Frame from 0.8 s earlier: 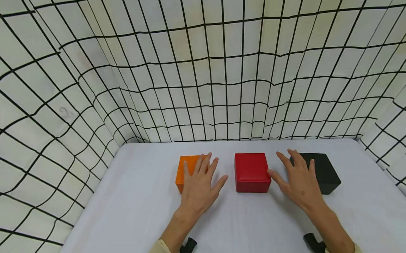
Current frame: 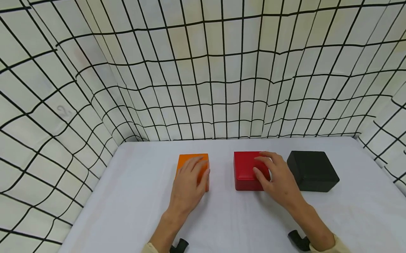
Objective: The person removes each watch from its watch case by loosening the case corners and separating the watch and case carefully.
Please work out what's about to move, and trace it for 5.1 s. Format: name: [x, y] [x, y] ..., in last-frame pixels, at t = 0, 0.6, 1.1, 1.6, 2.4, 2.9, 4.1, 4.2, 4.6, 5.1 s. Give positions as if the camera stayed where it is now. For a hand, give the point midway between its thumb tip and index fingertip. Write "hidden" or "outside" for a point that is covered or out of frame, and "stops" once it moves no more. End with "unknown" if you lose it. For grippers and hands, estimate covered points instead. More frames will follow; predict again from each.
left hand: [200, 166] [189, 167] [182, 169] [176, 169] [176, 172] [175, 175] stops
right hand: [247, 165] [234, 167] [222, 168] [213, 167] [202, 167] [195, 169] [191, 169] stops

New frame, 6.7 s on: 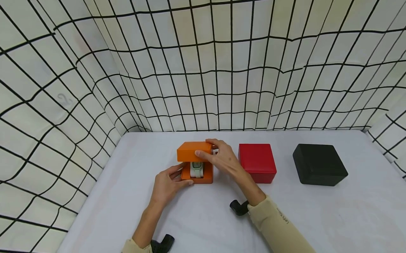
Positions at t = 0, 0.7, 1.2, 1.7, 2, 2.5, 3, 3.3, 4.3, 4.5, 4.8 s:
right hand: [194, 146] [194, 145] [194, 144] [192, 142] [190, 144] [190, 147] [191, 143] [192, 138] [196, 131] stops

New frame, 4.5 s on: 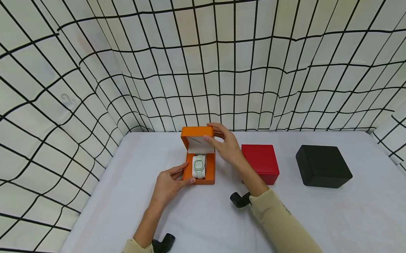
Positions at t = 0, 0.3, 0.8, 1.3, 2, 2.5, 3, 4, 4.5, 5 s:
right hand: [198, 131] [198, 131] [200, 132] [204, 137] [201, 150] [194, 159] [192, 162] [191, 165] [191, 163] [191, 161]

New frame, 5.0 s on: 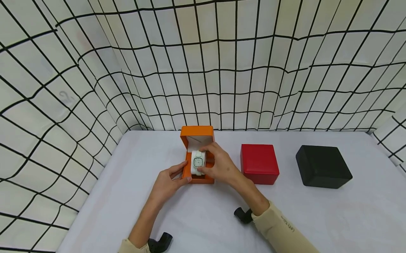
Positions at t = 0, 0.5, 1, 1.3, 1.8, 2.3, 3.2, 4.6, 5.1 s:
left hand: [182, 169] [175, 159] [182, 155] [183, 155] [183, 156] [185, 158] [185, 159] stops

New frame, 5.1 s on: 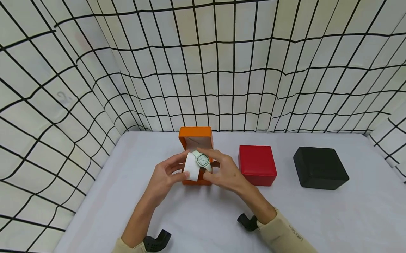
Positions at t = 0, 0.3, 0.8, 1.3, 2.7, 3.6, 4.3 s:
white watch cushion: [192, 167] [192, 166] [191, 166] [191, 164] [189, 162] [188, 159] [187, 159]
left hand: [182, 162] [183, 161] [182, 161] [182, 159] [179, 158] [175, 155] [175, 156]
right hand: [193, 160] [191, 161] [190, 159] [192, 155] [198, 152] [199, 156] [196, 164]

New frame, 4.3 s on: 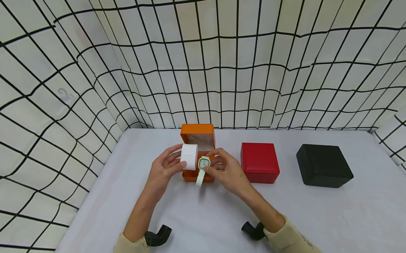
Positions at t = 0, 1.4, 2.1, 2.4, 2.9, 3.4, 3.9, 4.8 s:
pale green wristwatch: [203, 167] [197, 192] [196, 197] stops
left hand: [177, 154] [177, 155] [179, 155] [180, 156] [180, 156] [180, 156] [182, 157] [185, 157]
right hand: [197, 162] [191, 187] [189, 193] [189, 194] [190, 194] [190, 194] [192, 193] [196, 162]

